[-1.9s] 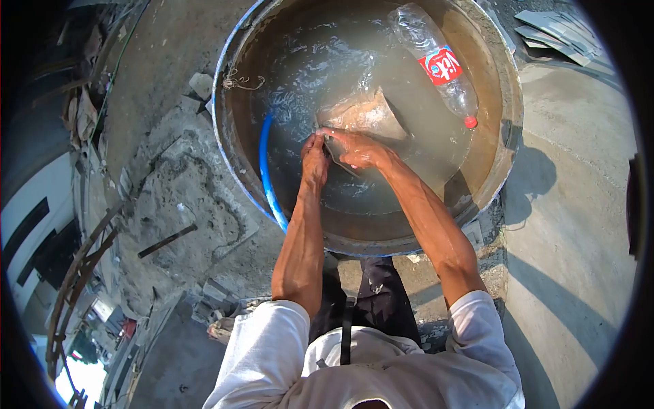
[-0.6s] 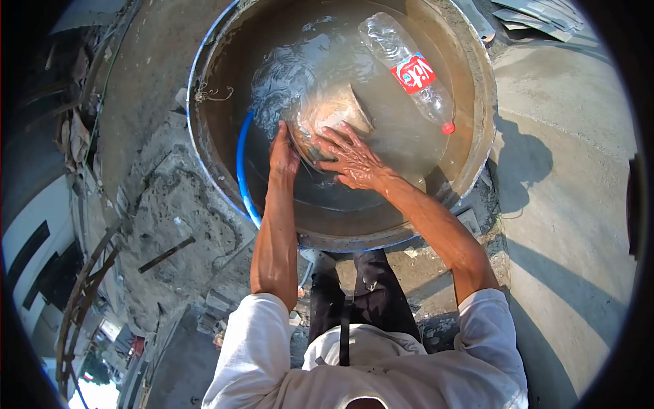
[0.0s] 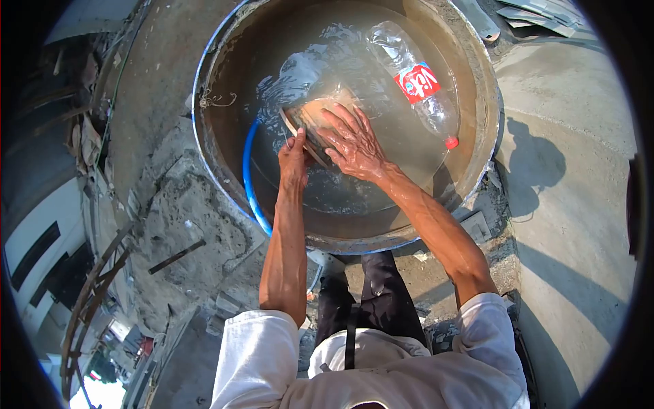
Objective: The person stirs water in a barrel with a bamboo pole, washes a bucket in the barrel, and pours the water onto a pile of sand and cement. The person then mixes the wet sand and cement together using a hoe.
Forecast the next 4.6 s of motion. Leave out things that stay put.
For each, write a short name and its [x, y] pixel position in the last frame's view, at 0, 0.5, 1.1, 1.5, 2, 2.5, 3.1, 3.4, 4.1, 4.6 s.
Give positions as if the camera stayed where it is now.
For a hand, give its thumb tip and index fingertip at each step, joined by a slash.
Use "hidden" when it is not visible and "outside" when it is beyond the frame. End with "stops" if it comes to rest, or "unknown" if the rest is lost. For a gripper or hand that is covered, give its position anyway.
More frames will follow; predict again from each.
orange plastic bucket with wire handle: [325, 123] [319, 124] [332, 138] [326, 139] [343, 148] [340, 148] [327, 135] [332, 137] [341, 141] [342, 151]
left hand: [298, 128]/[306, 135] [286, 126]/[294, 131] [298, 152]/[299, 157] [288, 139]/[297, 137] [271, 161]/[287, 161] [332, 130]/[336, 131] [297, 128]/[304, 132] [281, 109]/[285, 116] [324, 134]/[317, 132] [320, 108]/[328, 129]
right hand: [329, 149]/[321, 129] [340, 157]/[324, 151] [366, 166]/[361, 153] [328, 175]/[326, 151] [341, 140]/[349, 119] [333, 160]/[336, 145] [334, 190]/[325, 159] [344, 196]/[322, 174] [359, 173]/[351, 157] [362, 144]/[375, 135]

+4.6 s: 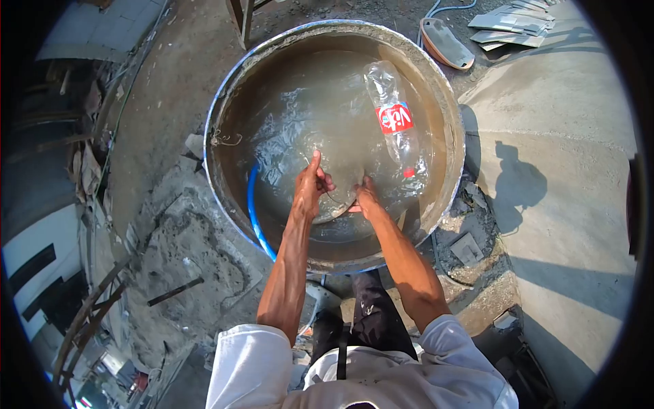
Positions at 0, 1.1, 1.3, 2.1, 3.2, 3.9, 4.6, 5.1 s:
orange plastic bucket with wire handle: [332, 186] [195, 341] [179, 340] [161, 336] [100, 348] [348, 137] [316, 141] [332, 161]
left hand: [312, 149]/[319, 166] outside [150, 400]/[162, 383] [132, 335]/[141, 330] [90, 372]/[106, 374] [299, 177]/[306, 194] [324, 208]/[320, 211] [329, 152]/[326, 168]
right hand: [350, 180]/[361, 171] [283, 331]/[287, 272] [212, 329]/[211, 301] [161, 335]/[157, 330] [115, 334]/[111, 318] [358, 175]/[368, 171] [346, 162]/[355, 164] [368, 161]/[375, 154]

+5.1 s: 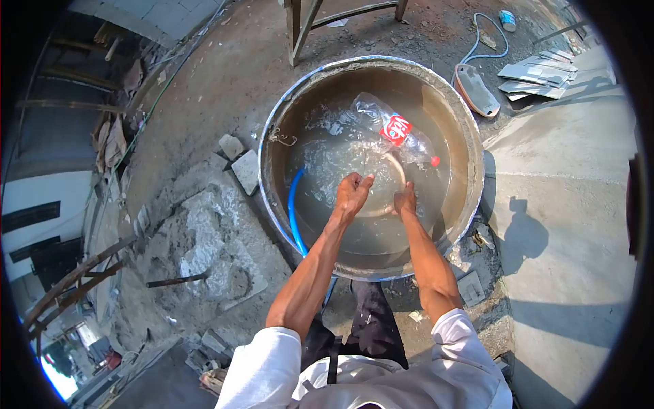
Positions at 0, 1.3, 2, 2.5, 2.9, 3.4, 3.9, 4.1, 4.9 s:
orange plastic bucket with wire handle: [368, 182] [194, 316] [207, 313] [188, 302] [137, 296] [76, 304] [112, 285] [130, 281] [384, 179]
left hand: [370, 172]/[364, 186] [151, 340]/[169, 333] [174, 314]/[186, 314] [160, 299]/[165, 294] [115, 283]/[120, 281] [81, 315]/[87, 314] [91, 294]/[97, 293] [112, 291]/[119, 291] [326, 166]/[328, 173]
right hand: [397, 188]/[405, 183] [228, 297]/[228, 280] [218, 292]/[224, 284] [198, 293]/[202, 281] [129, 300]/[131, 295] [84, 303]/[81, 297] [125, 271]/[125, 257] [150, 273]/[151, 256] [382, 178]/[395, 183]

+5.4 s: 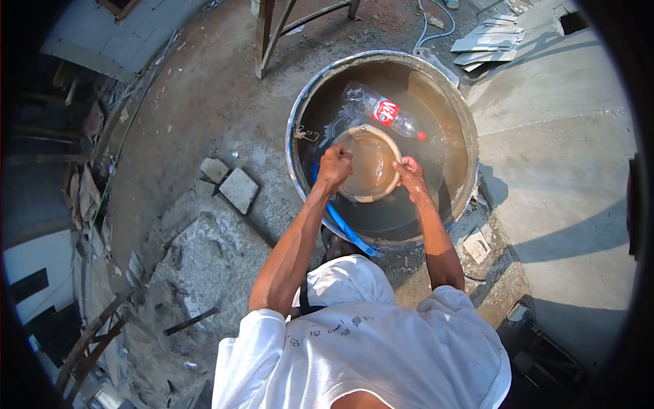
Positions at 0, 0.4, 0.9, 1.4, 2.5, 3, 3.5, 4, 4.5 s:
orange plastic bucket with wire handle: [366, 164] [347, 171] [163, 268] [122, 316] [375, 124] [362, 153] [348, 173] [378, 169] [385, 173]
left hand: [349, 149]/[350, 154] [362, 136]/[341, 152] [113, 275]/[127, 272] [117, 327]/[121, 327] [348, 141]/[339, 163] [348, 194]/[342, 194] [325, 144]/[320, 148] [385, 173]/[384, 180] [359, 159]/[360, 165]
right hand: [392, 160]/[396, 162] [428, 139]/[429, 139] [151, 219]/[155, 208] [117, 312]/[114, 305] [420, 157]/[424, 152] [388, 172]/[389, 172] [379, 181]/[380, 179] [395, 179]/[403, 182] [413, 180]/[413, 181]

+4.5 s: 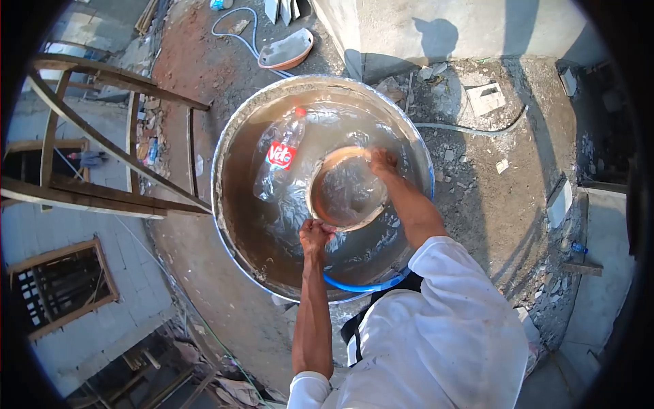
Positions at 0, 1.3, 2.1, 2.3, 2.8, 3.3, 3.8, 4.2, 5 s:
orange plastic bucket with wire handle: [347, 189] [341, 168] [256, 168] [286, 140] [504, 87] [431, 159] [432, 166] hidden hidden
left hand: [316, 217]/[322, 218] [304, 243]/[311, 241] [267, 266]/[274, 261] [238, 282]/[244, 267] [431, 251]/[417, 216] [416, 246]/[418, 215] [411, 246]/[422, 213] [361, 266]/[325, 245] [393, 364]/[396, 361]
right hand: [373, 154]/[376, 151] [331, 200]/[328, 185] [264, 268]/[261, 265] [280, 203]/[287, 195] [511, 125]/[512, 116] [433, 178]/[434, 176] [430, 186]/[435, 183] [333, 114]/[333, 110] [235, 342]/[240, 337]

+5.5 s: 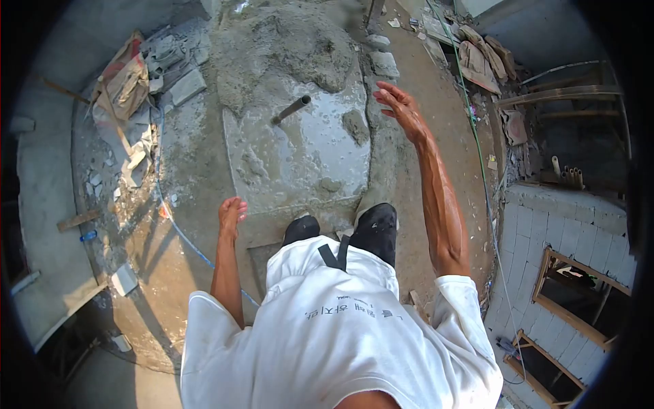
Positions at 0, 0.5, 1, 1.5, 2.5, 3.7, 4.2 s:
hoe with long wooden handle: [289, 110] [289, 110] [290, 129] [298, 161] [297, 95] [307, 155] [239, 83]
left hand: [239, 195]/[239, 196] [299, 161]/[299, 164] [281, 119]/[295, 135] [324, 202]/[318, 204] [307, 162]/[301, 162] [330, 204]/[325, 205] [262, 129]/[257, 130]
right hand: [383, 88]/[379, 81] [327, 83]/[321, 84] [300, 125]/[297, 118] [288, 162]/[295, 158] [272, 104]/[278, 99] [298, 160]/[302, 155] [228, 90]/[233, 84]

